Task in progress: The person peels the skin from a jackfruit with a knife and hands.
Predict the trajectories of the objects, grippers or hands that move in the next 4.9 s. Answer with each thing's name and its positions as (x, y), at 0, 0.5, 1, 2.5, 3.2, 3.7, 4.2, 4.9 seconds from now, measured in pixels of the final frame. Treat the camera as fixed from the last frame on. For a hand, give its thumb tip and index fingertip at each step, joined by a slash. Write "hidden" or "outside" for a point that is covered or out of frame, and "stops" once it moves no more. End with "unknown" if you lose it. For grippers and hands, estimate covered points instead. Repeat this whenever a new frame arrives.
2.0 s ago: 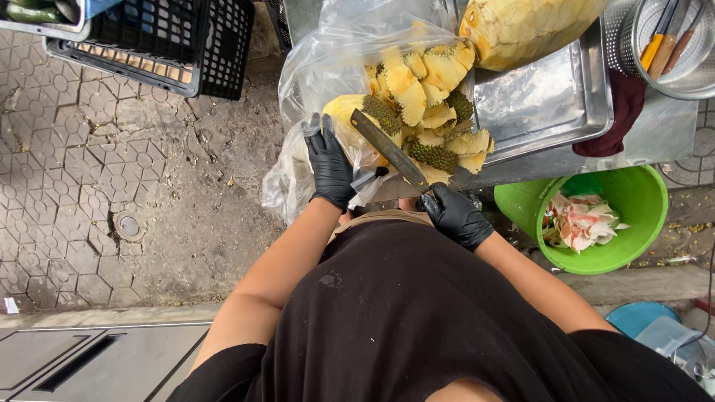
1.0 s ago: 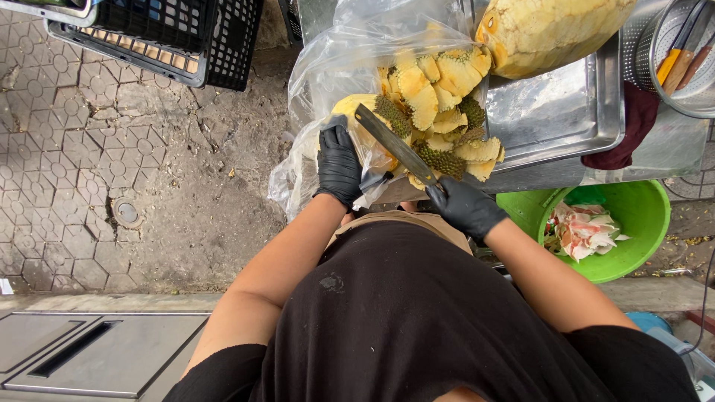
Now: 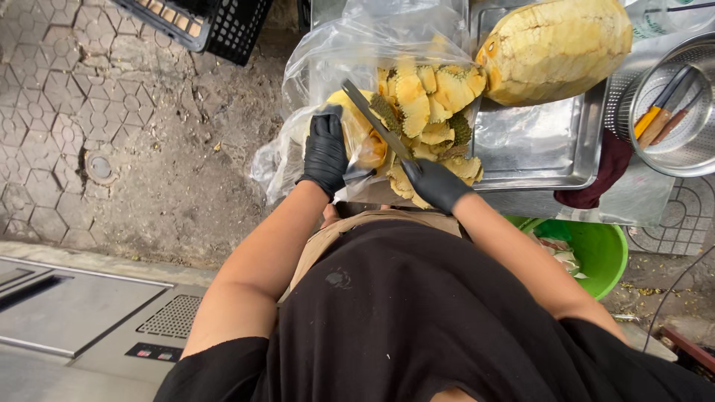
smaller peeled yellow jackfruit: (353, 132) (350, 132) (345, 128) (350, 117) (352, 117) (352, 122) (346, 116) (339, 119)
large knife with wooden handle: (380, 125) (370, 108) (362, 97) (399, 122) (382, 93) (399, 93) (374, 132) (359, 103)
small clear plastic bag: (284, 156) (281, 157) (279, 158) (284, 150) (281, 149) (279, 157) (273, 150) (270, 151)
left hand: (334, 134)/(335, 109) (351, 132)/(339, 97) (344, 132)/(334, 103) (335, 125)/(331, 99) (330, 126)/(324, 103) (323, 123)/(318, 100) (324, 116)/(316, 91) (320, 128)/(312, 101)
right hand: (401, 162)/(410, 179) (399, 163)/(403, 128) (397, 135)/(404, 129) (431, 145)/(433, 144) (404, 127)/(411, 119) (422, 130)/(428, 130) (413, 193)/(419, 185) (384, 152)/(391, 159)

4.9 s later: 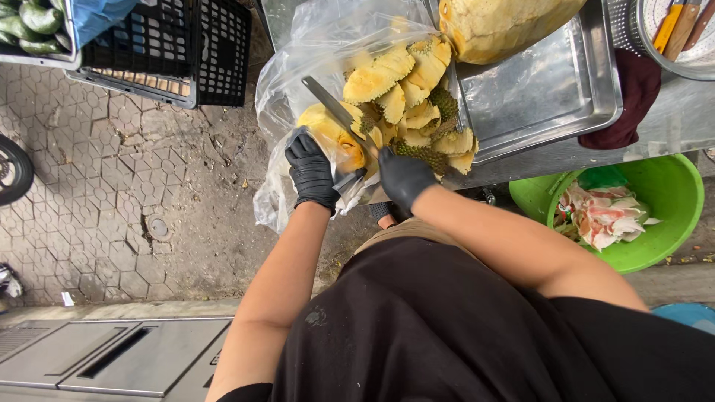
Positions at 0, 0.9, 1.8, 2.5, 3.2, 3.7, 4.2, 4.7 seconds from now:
large knife with wooden handle: (345, 121) (345, 99) (387, 147) (359, 110) (369, 122) stops
small clear plastic bag: (277, 190) (277, 187) (278, 190) (274, 189) (264, 193) stops
left hand: (318, 153)/(303, 130) (345, 165)/(300, 131) (366, 172)/(300, 130) (361, 168)/(298, 128) (343, 179)/(282, 135) stops
right hand: (384, 161)/(393, 165) (384, 138)/(390, 126) (425, 188)/(434, 182) (399, 154)/(401, 143) (396, 152)/(408, 147) (427, 188)/(385, 127) (416, 158)/(381, 129) (403, 151)/(377, 122)

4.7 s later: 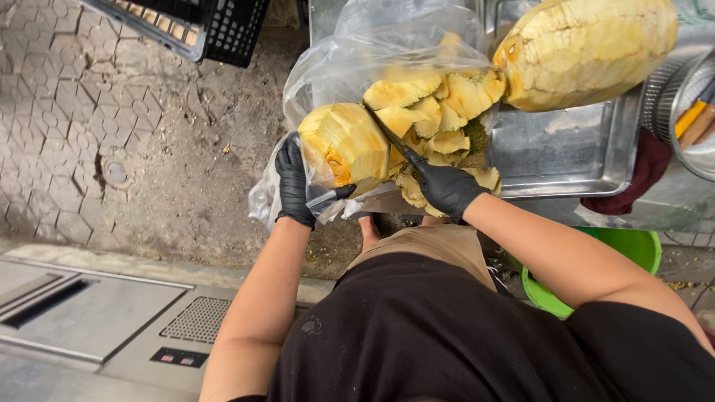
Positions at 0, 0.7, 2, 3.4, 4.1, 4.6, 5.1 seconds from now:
smaller peeled yellow jackfruit: (344, 147) (346, 150) (348, 167) (342, 187) (347, 177) (345, 174) (346, 161)
large knife with wooden handle: (394, 140) (398, 147) (380, 146) (375, 153) (396, 144) (412, 149) (412, 122)
small clear plastic bag: (269, 190) (270, 194) (272, 198) (271, 178) (267, 166) (267, 157) (260, 129)
left hand: (353, 189)/(306, 136) (354, 197)/(299, 144) (307, 185)/(308, 165) (309, 208)/(316, 195) (319, 193)/(323, 176) (322, 184)/(333, 163) (328, 194)/(328, 122)
right hand: (422, 180)/(403, 144) (416, 179)/(404, 149) (416, 190)/(392, 155) (423, 194)/(397, 169) (420, 173)/(398, 142) (435, 182)/(428, 149) (438, 166)/(436, 123)

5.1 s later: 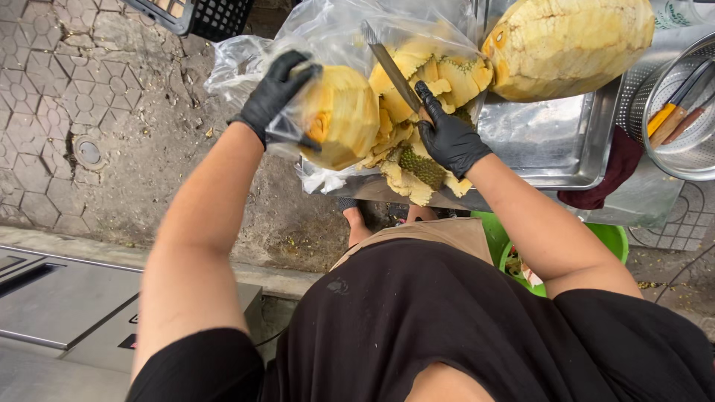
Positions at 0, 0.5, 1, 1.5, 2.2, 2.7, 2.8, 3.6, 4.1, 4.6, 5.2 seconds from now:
smaller peeled yellow jackfruit: (333, 116) (318, 123) (336, 141) (343, 148) (347, 141) (354, 134) (354, 132) (361, 137) (350, 142) (335, 150) (316, 148)
large knife with wooden handle: (400, 80) (398, 97) (394, 117) (393, 134) (388, 104) (381, 88) (370, 81) (398, 100) (394, 110) (402, 129) (357, 56)
small clear plastic bag: (246, 71) (228, 110) (249, 126) (267, 149) (270, 141) (275, 139) (272, 132) (278, 130) (265, 133) (247, 151) (253, 175)
left hand: (312, 151)/(317, 72) (312, 104)/(271, 80) (323, 166)/(296, 137) (351, 189)/(319, 165) (351, 184)/(322, 156) (359, 185)/(332, 157) (355, 181)/(325, 151) (351, 176)/(325, 147) (304, 162)/(308, 144) (272, 166)/(302, 151) (268, 172)/(265, 157)
right hand: (423, 127)/(423, 83) (420, 137)/(420, 103) (424, 164)/(428, 163) (435, 164)/(446, 169) (420, 120)/(440, 138) (417, 101)/(443, 120) (400, 92)/(422, 113) (420, 108)/(431, 134) (419, 117)/(419, 133) (428, 137)/(440, 165) (365, 95)/(363, 109)

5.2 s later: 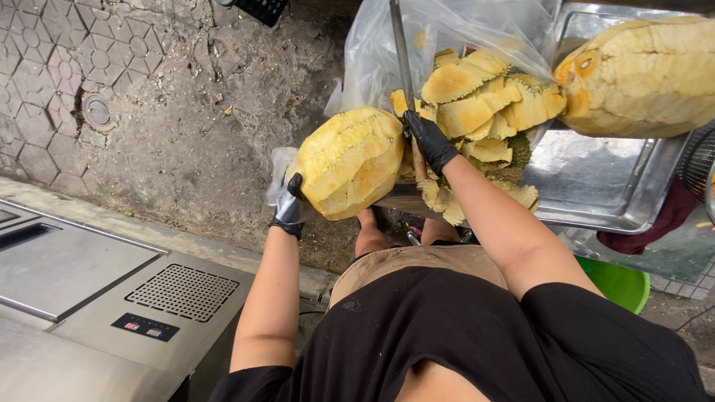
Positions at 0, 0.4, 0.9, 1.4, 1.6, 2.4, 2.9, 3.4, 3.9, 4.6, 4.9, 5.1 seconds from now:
smaller peeled yellow jackfruit: (349, 161) (360, 162) (340, 155) (347, 172) (370, 183) (361, 167) (340, 165) (348, 161) (346, 156) (344, 163) (342, 164) (335, 161)
large knife with wooden handle: (406, 76) (427, 83) (423, 84) (424, 88) (449, 99) (442, 139) (388, 174) (373, 160) (389, 146) (394, 150) (393, 148) (394, 172)
small clear plastic bag: (283, 179) (290, 169) (278, 170) (285, 162) (299, 157) (290, 157) (281, 148) (291, 149) (285, 152) (281, 158) (281, 148) (276, 138)
left hand: (299, 179)/(296, 161) (321, 177)/(316, 167) (276, 159)/(296, 151) (292, 162)/(308, 155) (296, 159)/(320, 151) (320, 167)/(322, 154) (321, 161)/(317, 144) (327, 162)/(327, 144) (319, 161)/(318, 146) (315, 164)/(316, 150) (319, 163)/(323, 154) (314, 147)/(326, 148)
right hand: (407, 116)/(401, 128) (425, 125)/(415, 129) (417, 103)/(404, 120) (415, 107)/(403, 108) (444, 132)/(425, 136) (436, 194)/(441, 192) (401, 225)/(409, 223) (382, 202)/(390, 211) (394, 180)/(396, 204) (407, 184)/(404, 194) (405, 168)/(399, 172) (398, 201)/(397, 206)

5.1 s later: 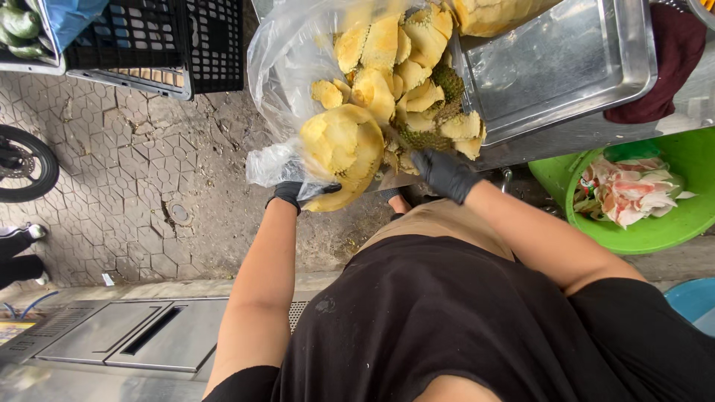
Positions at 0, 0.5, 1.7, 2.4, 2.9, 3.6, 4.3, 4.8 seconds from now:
smaller peeled yellow jackfruit: (341, 156) (341, 153) (333, 150) (352, 135) (350, 128) (344, 127) (343, 130) (344, 140)
large knife with wooden handle: (397, 137) (349, 130) (380, 142) (366, 158) (330, 158) (345, 157) (382, 115) (334, 132)
small clear plastic bag: (280, 164) (280, 158) (271, 160) (285, 175) (293, 175) (292, 172) (295, 174) (291, 162)
left hand: (315, 154)/(328, 150) (330, 165)/(329, 149) (324, 170)/(314, 139) (305, 170)/(290, 158) (327, 177)/(313, 160) (330, 177)/(317, 161) (330, 178)/(317, 163) (327, 166)/(314, 149)
right hand: (413, 163)/(417, 168) (382, 166)/(395, 160) (395, 180)/(391, 167) (396, 203)/(399, 190) (366, 199)/(376, 180) (372, 196)/(385, 180) (397, 164)/(402, 169) (359, 170)/(378, 161)

